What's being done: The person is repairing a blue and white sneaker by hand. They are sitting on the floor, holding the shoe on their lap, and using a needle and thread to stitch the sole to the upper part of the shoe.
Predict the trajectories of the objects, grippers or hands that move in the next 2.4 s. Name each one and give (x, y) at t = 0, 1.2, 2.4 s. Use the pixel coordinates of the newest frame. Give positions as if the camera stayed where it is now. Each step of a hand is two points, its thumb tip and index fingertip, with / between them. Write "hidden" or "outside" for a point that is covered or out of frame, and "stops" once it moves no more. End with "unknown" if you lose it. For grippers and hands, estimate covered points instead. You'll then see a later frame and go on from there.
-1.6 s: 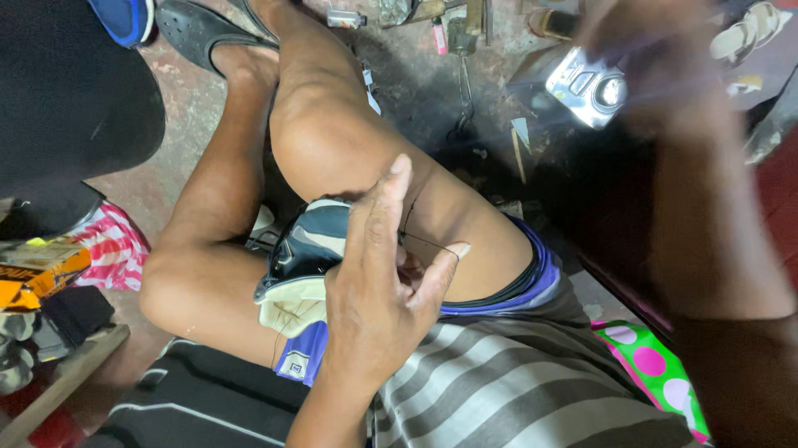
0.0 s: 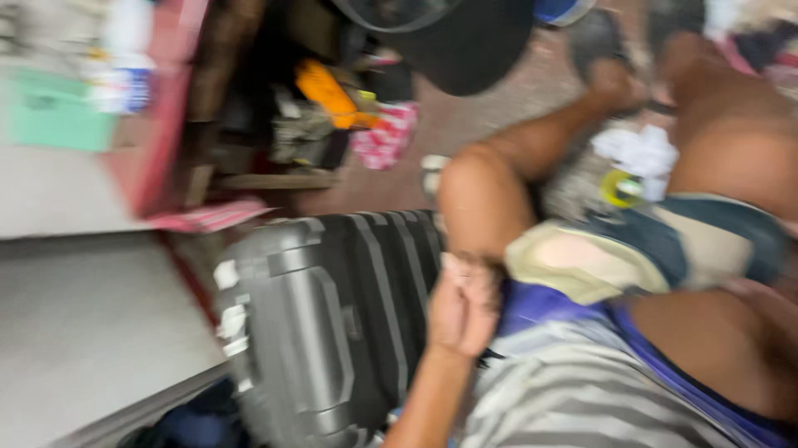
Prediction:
blue and white sneaker: (655, 246) (672, 248) (670, 247)
left hand: (455, 254)/(466, 270) (596, 280)/(597, 268) (583, 259)/(582, 236)
right hand: (715, 289)/(765, 240) (747, 288)/outside (741, 289)/outside

